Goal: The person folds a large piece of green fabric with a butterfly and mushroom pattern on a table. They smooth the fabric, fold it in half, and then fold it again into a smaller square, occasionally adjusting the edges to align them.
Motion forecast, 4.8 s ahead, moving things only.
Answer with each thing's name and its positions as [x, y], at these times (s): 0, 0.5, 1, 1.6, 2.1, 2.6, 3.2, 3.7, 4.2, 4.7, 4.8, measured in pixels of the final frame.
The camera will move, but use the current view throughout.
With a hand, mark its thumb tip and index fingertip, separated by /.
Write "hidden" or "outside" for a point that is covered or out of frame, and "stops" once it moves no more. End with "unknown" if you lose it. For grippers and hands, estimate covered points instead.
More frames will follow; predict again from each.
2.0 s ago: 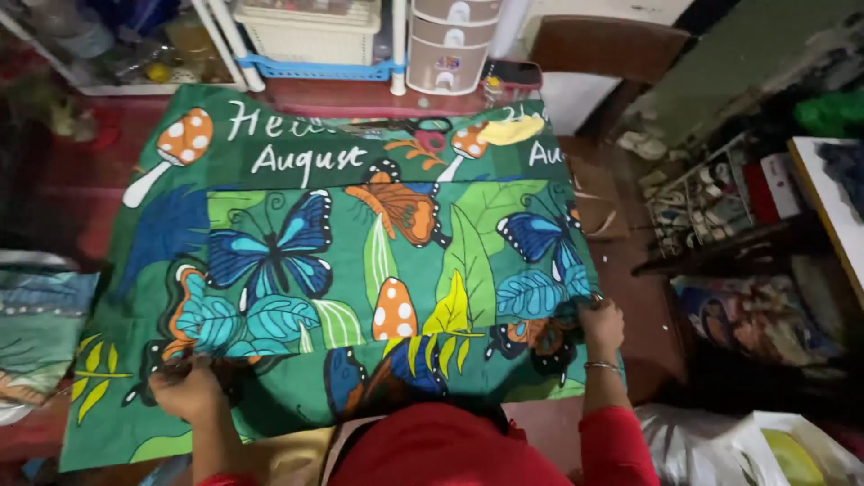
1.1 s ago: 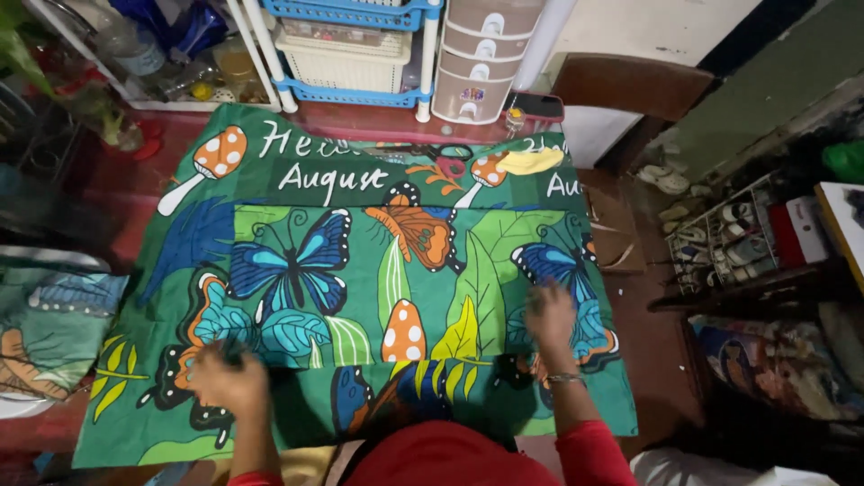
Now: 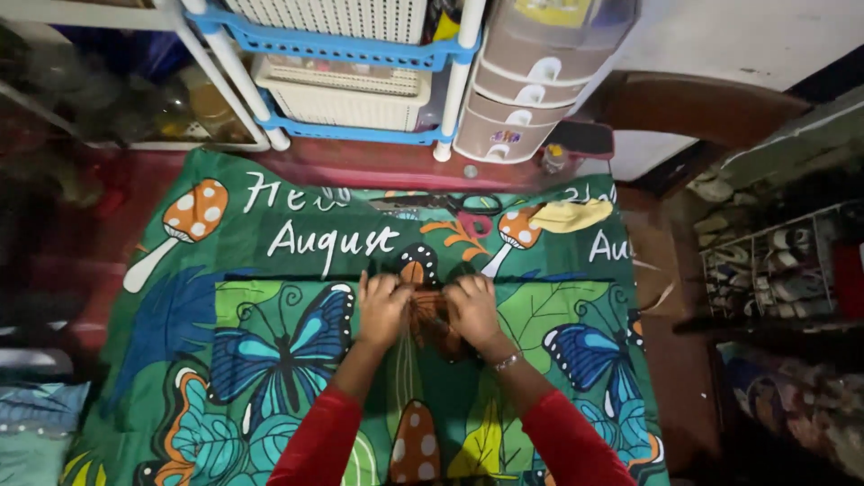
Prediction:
left hand: [410, 296]/[412, 289] [401, 305]/[403, 297] [230, 304]/[214, 285] [215, 291]/[209, 285] [421, 286]/[426, 280] [412, 279]/[422, 281] [415, 293]/[426, 286] [419, 293]/[428, 286] stops
right hand: [445, 297]/[444, 291] [442, 307]/[437, 292] [503, 298]/[497, 278] [506, 293]/[504, 277] [437, 217]/[440, 216] [442, 235]/[444, 216] [537, 292]/[539, 279] [595, 297]/[604, 282] [441, 286]/[442, 281] stops

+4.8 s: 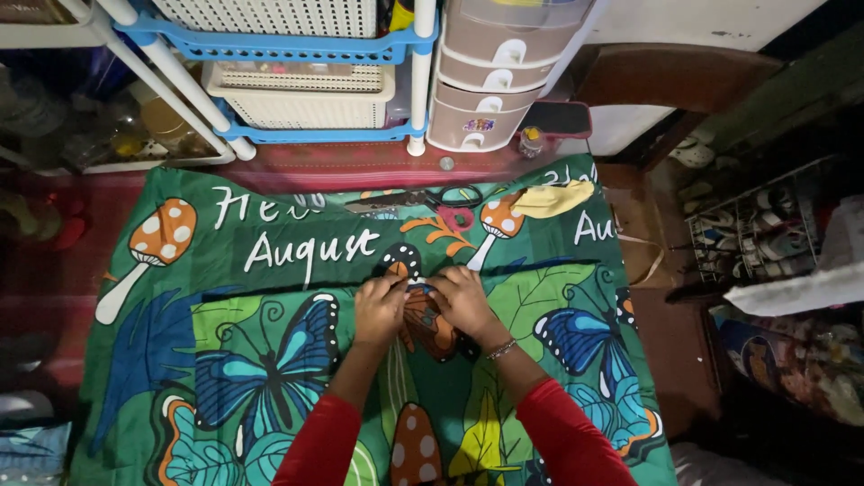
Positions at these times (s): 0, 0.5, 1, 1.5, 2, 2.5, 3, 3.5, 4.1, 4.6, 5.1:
right hand: [427, 292]/[427, 282] [429, 289]/[429, 284] [429, 288]/[430, 285] [429, 287]/[432, 286] [428, 289]/[429, 285] [428, 288]/[431, 287] [428, 286]/[431, 286] [428, 285]/[431, 283] [427, 275]/[429, 271] [430, 278]/[435, 269] [462, 237]/[476, 237]

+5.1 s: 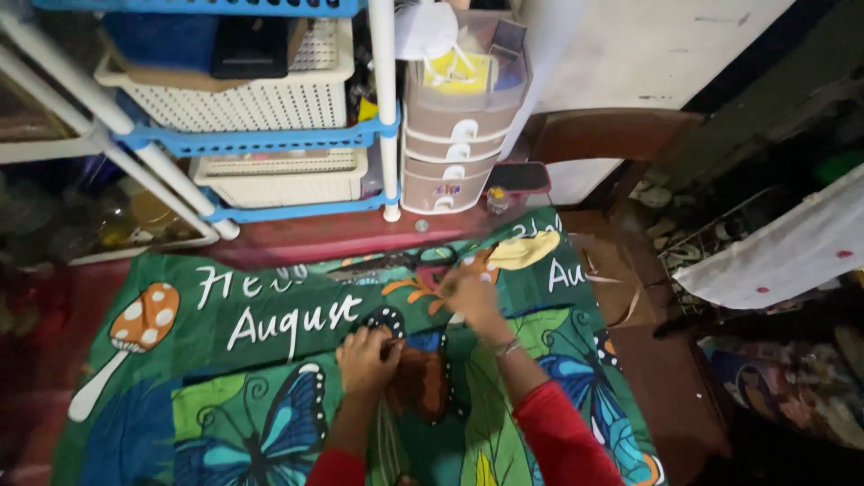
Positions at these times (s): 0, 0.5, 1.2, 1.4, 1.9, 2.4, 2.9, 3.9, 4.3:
folded green butterfly-print fabric piece: [401, 435] [402, 414] [408, 411] [410, 408] [412, 413] [409, 417] [411, 424] [407, 437] [409, 437]
small clear round lid with yellow knob: [497, 193] [498, 190] [469, 227] stops
right hand: [442, 298]/[456, 296] [497, 203]/[503, 193] [494, 214]/[493, 204] [496, 200]/[495, 195] [492, 200]/[493, 194] [509, 198]/[508, 199] [493, 204]/[496, 200] [421, 340]/[420, 339] [413, 347]/[412, 344]

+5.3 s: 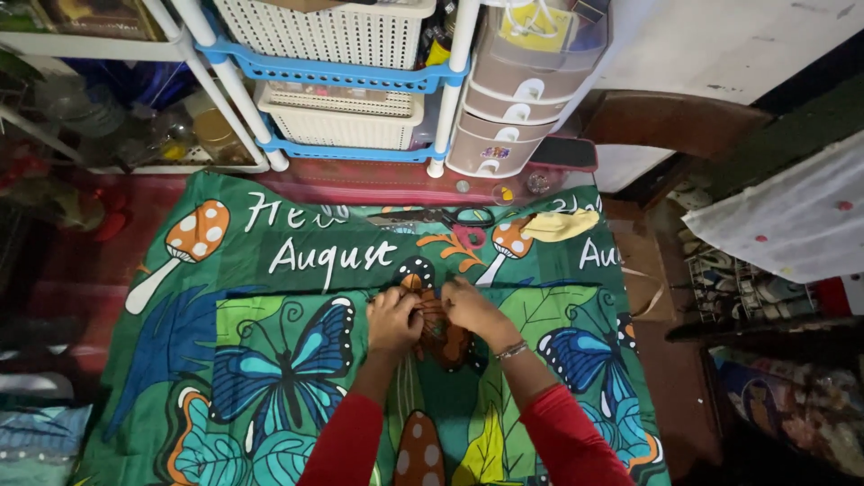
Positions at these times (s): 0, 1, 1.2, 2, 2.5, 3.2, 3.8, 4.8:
folded green butterfly-print fabric piece: [420, 378] [420, 377] [420, 377] [435, 353] [435, 353] [432, 360] [426, 373] [427, 376]
right hand: [448, 300]/[447, 305] [438, 319]/[441, 314] [435, 315]/[441, 312] [549, 171]/[556, 173] [536, 172]/[541, 168] [551, 176]/[563, 178] [441, 299]/[442, 292] [439, 303]/[445, 300]

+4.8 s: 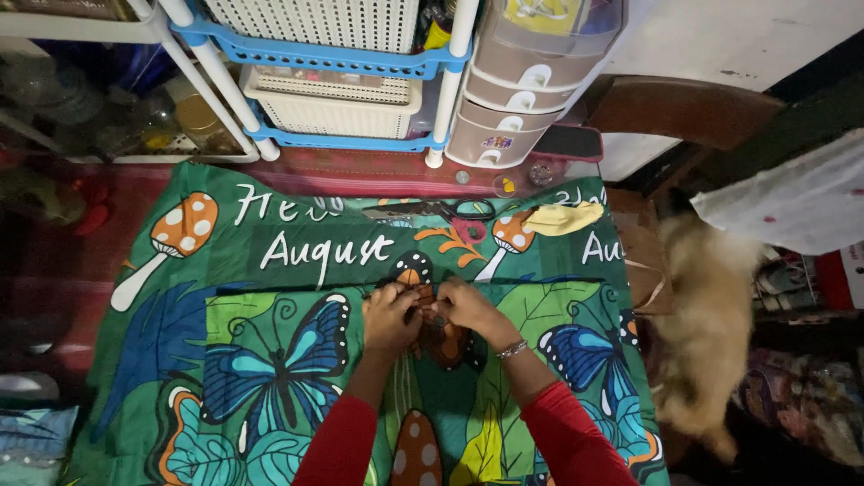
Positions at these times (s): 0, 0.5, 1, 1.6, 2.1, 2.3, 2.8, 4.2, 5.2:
folded green butterfly-print fabric piece: [419, 378] [418, 378] [417, 376] [416, 375] [414, 373] [416, 375] [412, 368] [410, 352] [410, 352]
large green Hello August fabric: [378, 350] [378, 350] [378, 350] [378, 350] [378, 350] [378, 350] [378, 350] [378, 350] [359, 348]
left hand: [421, 313]/[416, 295] [420, 311]/[416, 295] [419, 314]/[411, 304] [416, 312]/[410, 302] [418, 313]/[414, 292] [419, 309]/[419, 290] [440, 331]/[437, 301] outside/[288, 482] outside
right hand: [432, 302]/[438, 300] [427, 314]/[443, 310] [429, 307]/[436, 303] [421, 302]/[426, 305] [467, 307]/[474, 275] [476, 310]/[483, 277] [477, 366]/[481, 333] [606, 464]/[625, 433] outside

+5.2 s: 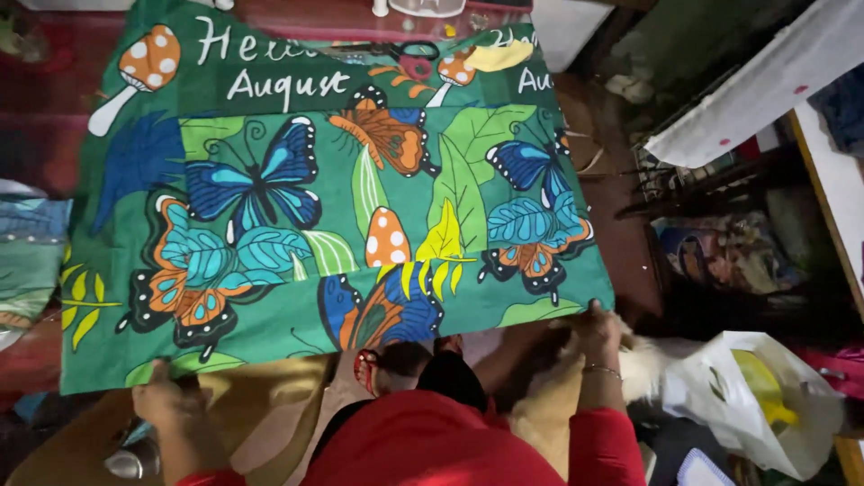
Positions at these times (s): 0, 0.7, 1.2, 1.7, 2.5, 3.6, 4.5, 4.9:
folded green butterfly-print fabric piece: [378, 190] [388, 186] [390, 192] [390, 193] [383, 197] [391, 182] [392, 176] [393, 174]
large green Hello August fabric: [332, 184] [339, 175] [339, 175] [339, 175] [343, 173] [347, 174] [355, 168] [355, 168]
left hand: [158, 353]/[151, 368] [186, 290]/[175, 294] [197, 281]/[179, 281] [197, 273]/[177, 273] [255, 159]/[229, 138] [368, 228]/[349, 198] [178, 292]/[164, 294] [219, 266]/[206, 266]
right hand: [567, 312]/[585, 320] [604, 254]/[611, 257] [585, 227]/[592, 232] [586, 233]/[593, 239] [505, 123]/[521, 105] [390, 219]/[381, 198] [538, 232]/[553, 205] [527, 248]/[539, 225]

